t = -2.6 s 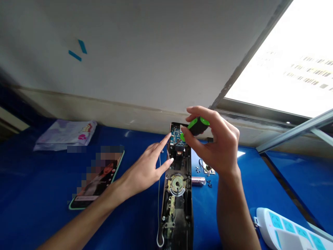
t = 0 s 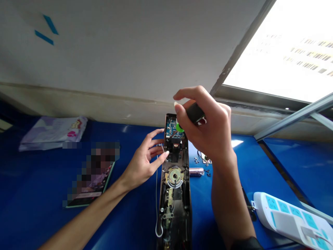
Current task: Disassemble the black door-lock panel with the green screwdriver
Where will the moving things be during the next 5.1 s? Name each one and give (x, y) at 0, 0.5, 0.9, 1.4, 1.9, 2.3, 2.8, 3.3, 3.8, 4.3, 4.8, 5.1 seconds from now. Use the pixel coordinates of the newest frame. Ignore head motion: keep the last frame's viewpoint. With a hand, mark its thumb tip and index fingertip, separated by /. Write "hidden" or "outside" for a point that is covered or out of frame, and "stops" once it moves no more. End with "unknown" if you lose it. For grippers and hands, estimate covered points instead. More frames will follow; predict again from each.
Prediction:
green and black screwdriver: (190, 116) (192, 118) (191, 118) (194, 119) (193, 118) (195, 120) (195, 120) (195, 121) (192, 120) (193, 119) (211, 115) (245, 118)
left hand: (169, 152)/(164, 131) (170, 152)/(163, 132) (165, 156)/(159, 134) (166, 160)/(159, 136) (159, 155)/(149, 133) (161, 155)/(155, 132) (166, 159)/(156, 133) (164, 156)/(158, 135) (165, 158)/(162, 138) (166, 157)/(164, 138) (170, 144)/(171, 132) (189, 139)/(188, 135)
right hand: (180, 109)/(173, 104) (183, 114)/(173, 104) (182, 113)/(176, 107) (183, 115)/(176, 105) (181, 115)/(178, 104) (185, 119)/(177, 106) (186, 120)/(176, 104) (187, 122)/(174, 103) (188, 124)/(175, 106) (187, 120)/(177, 101) (204, 116)/(201, 92) (235, 114)/(249, 84)

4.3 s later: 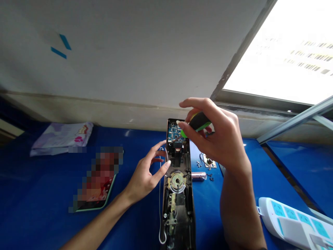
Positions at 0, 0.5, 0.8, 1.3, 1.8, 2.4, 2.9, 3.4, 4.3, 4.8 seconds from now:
green and black screwdriver: (195, 124) (210, 120) (240, 123) (248, 138) (249, 138) (244, 139) (229, 133) (236, 109) (227, 123) (209, 150)
left hand: (169, 161)/(167, 142) (172, 148)/(173, 137) (191, 143)/(190, 139) (203, 154)/(203, 160) (196, 157)/(201, 161) (204, 147)/(209, 146) (182, 150)/(168, 125) (180, 140)/(172, 121) (170, 152)/(166, 135) (161, 145)/(158, 129)
right hand: (188, 125)/(179, 108) (205, 121)/(201, 100) (234, 119)/(244, 93) (248, 135)/(239, 117) (248, 136)/(239, 120) (243, 137)/(234, 122) (226, 132)/(220, 118) (230, 104)/(244, 86) (221, 113)/(231, 94) (206, 144)/(217, 144)

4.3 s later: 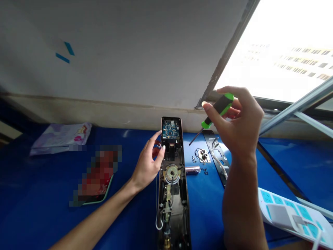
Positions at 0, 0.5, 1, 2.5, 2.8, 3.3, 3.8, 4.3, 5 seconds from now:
green and black screwdriver: (212, 117) (200, 143) (184, 166) (183, 181) stops
black plastic bracket: (172, 144) (172, 144) (172, 144) (163, 142) (163, 142) (168, 145) (213, 168) (211, 178) (211, 182)
left hand: (165, 148)/(162, 133) (157, 141)/(154, 127) (156, 143)/(154, 131) (154, 147)/(154, 137) (154, 147)/(155, 137) (157, 146)/(158, 134) (211, 165)/(215, 164) (202, 176)/(199, 182) (200, 173)/(200, 167)
right hand: (206, 108)/(214, 92) (196, 136)/(206, 137) (184, 168)/(190, 175) (166, 142)/(167, 142) (167, 145)/(167, 144) (174, 144)/(174, 144) (219, 166)/(223, 167) (219, 178)/(217, 175) (215, 169)/(215, 166)

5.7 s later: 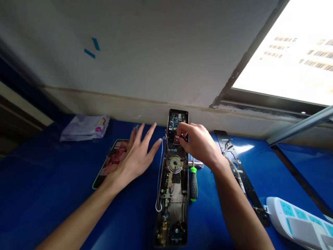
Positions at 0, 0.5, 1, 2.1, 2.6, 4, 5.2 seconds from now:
green and black screwdriver: (194, 177) (194, 177) (194, 177) (194, 177) (194, 177) (194, 177) (191, 134)
small square reddish sensor module: (176, 140) (176, 139) (177, 137) (186, 132) hidden hidden (207, 147)
left hand: (161, 141)/(155, 125) (171, 134)/(173, 121) (170, 131)/(173, 120) (172, 125)/(177, 115) (205, 151)/(207, 151) (176, 132)/(176, 117) (176, 138)/(175, 119)
right hand: (181, 139)/(179, 137) (180, 138)/(178, 138) (180, 137)/(176, 137) (191, 135)/(191, 132) (198, 143)/(198, 142) (184, 154)/(186, 152) (196, 111)/(205, 116)

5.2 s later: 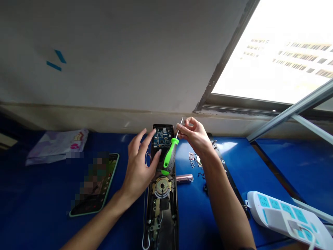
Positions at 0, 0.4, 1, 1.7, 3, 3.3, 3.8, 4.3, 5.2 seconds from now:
green and black screwdriver: (172, 148) (171, 154) (175, 121) (203, 115) (182, 112) (186, 115) (190, 115) (189, 123) (192, 136)
left hand: (160, 151)/(157, 132) (175, 145)/(186, 139) (159, 134)/(152, 115) (155, 138)/(152, 128) (163, 137)/(167, 131) (162, 138)/(170, 138) (159, 135)/(167, 134) (161, 135)/(168, 135) (162, 136)/(167, 127)
right hand: (176, 124)/(187, 126) (176, 123)/(186, 125) (182, 129)/(189, 126) (202, 113)/(210, 101) (176, 118)/(177, 105) (176, 116)/(179, 110) (176, 106)/(188, 123) (183, 115)/(180, 112) (191, 126)/(180, 110)

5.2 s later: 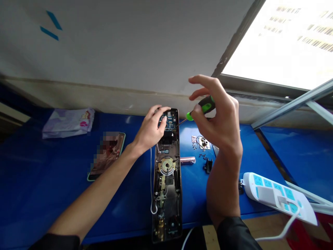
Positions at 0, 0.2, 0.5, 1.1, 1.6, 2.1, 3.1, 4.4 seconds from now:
green and black screwdriver: (200, 110) (199, 107) (203, 106) (203, 104) (199, 104) (197, 104) (196, 102) (252, 114)
left hand: (166, 117)/(171, 109) (166, 114)/(162, 98) (158, 112)/(147, 98) (153, 109)/(146, 100) (163, 114)/(160, 103) (163, 118)/(158, 104) (165, 116)/(169, 105) (191, 134)/(191, 138)
right hand: (197, 105)/(186, 86) (189, 99)/(187, 90) (192, 97)/(189, 92) (198, 100)/(189, 85) (193, 103)/(185, 78) (193, 104)/(185, 85) (186, 102)/(187, 88) (248, 111)/(261, 85)

